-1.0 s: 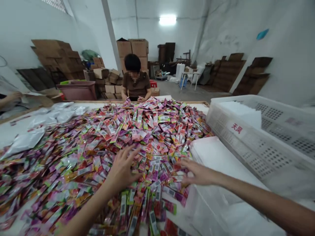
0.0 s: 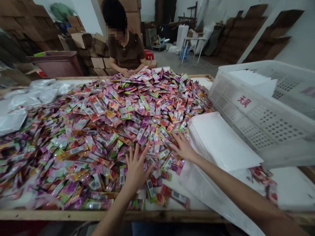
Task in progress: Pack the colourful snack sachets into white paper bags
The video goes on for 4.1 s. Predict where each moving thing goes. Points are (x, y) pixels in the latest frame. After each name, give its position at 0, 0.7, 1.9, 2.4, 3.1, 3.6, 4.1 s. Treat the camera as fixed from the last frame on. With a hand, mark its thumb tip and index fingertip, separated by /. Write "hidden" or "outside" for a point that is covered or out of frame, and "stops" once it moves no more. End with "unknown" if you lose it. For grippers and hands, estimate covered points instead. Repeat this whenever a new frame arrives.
bunch of colourful snack sachets: hidden hidden (181, 148) (169, 140) (166, 148) (183, 142) (185, 149)
bunch of purple and orange snack sachets: hidden hidden (149, 139) (150, 139) (154, 143) (136, 137) (134, 157)
left hand: (150, 165)/(148, 149) (147, 150)/(148, 147) (155, 140)/(151, 137) (158, 141)/(152, 138) (165, 148)/(159, 144) (145, 138)/(145, 140) (143, 159)/(142, 159)
right hand: (171, 146)/(172, 135) (183, 144)/(179, 143) (177, 155)/(177, 150) (163, 142)/(167, 140) (172, 158)/(167, 157) (182, 153)/(180, 145) (182, 153)/(179, 148)

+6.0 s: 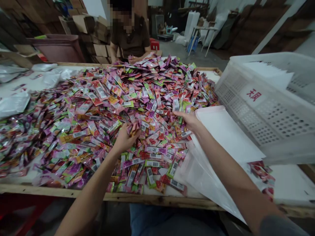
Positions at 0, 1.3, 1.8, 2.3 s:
bunch of colourful snack sachets: (182, 107) hidden (146, 117) (160, 108)
bunch of purple and orange snack sachets: (132, 128) (139, 136) (150, 148) (121, 147)
left hand: (140, 131)/(137, 130) (151, 143)/(148, 135) (155, 153)/(157, 149) (133, 149)/(128, 147)

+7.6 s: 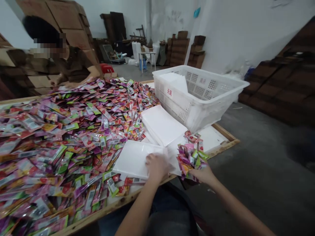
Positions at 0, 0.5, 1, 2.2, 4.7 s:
white paper bag: (138, 159) (134, 159) (130, 158) (128, 152) (132, 148)
bunch of colourful snack sachets: (191, 159) (170, 160) hidden (154, 176) (141, 176)
right hand: (187, 168)/(189, 163) (176, 183)/(181, 178) unknown

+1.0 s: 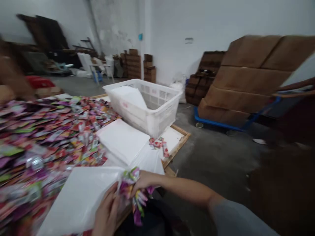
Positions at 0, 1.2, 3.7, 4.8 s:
white paper bag: (81, 200) (80, 192) (84, 183) (79, 183)
bunch of colourful snack sachets: hidden (121, 205) (101, 215) (105, 198)
left hand: (117, 196)/(121, 191) (111, 199)/(115, 193) (104, 215)/(76, 207) (91, 209)/(71, 208)

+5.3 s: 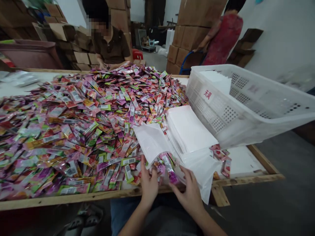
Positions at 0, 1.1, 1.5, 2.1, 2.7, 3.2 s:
white paper bag: (153, 142) (147, 158) (144, 155) (168, 160) (167, 168) (168, 175)
bunch of colourful snack sachets: (167, 167) hidden hidden (164, 151) hidden hidden
left hand: (154, 166)/(143, 156) (161, 182)/(140, 162) (163, 184)/(141, 164) (162, 170)/(133, 139) (165, 196)/(165, 196) (158, 201)/(158, 210)
right hand: (174, 180)/(178, 165) (158, 164)/(153, 165) (167, 176)/(164, 175) (173, 127)/(181, 135) (176, 198)/(173, 198) outside

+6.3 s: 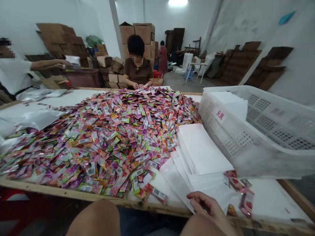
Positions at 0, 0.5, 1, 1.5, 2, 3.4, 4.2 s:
bunch of pink and purple snack sachets: hidden hidden hidden hidden (135, 126) hidden (129, 134)
small bunch of colourful snack sachets: hidden hidden hidden hidden (167, 135) (161, 144) (169, 140)
right hand: (190, 201)/(186, 198) (167, 190)/(166, 190) (165, 172)/(165, 174) (160, 134)/(162, 130) (164, 133)/(165, 135) (159, 146)/(157, 142) (165, 144)/(165, 141)

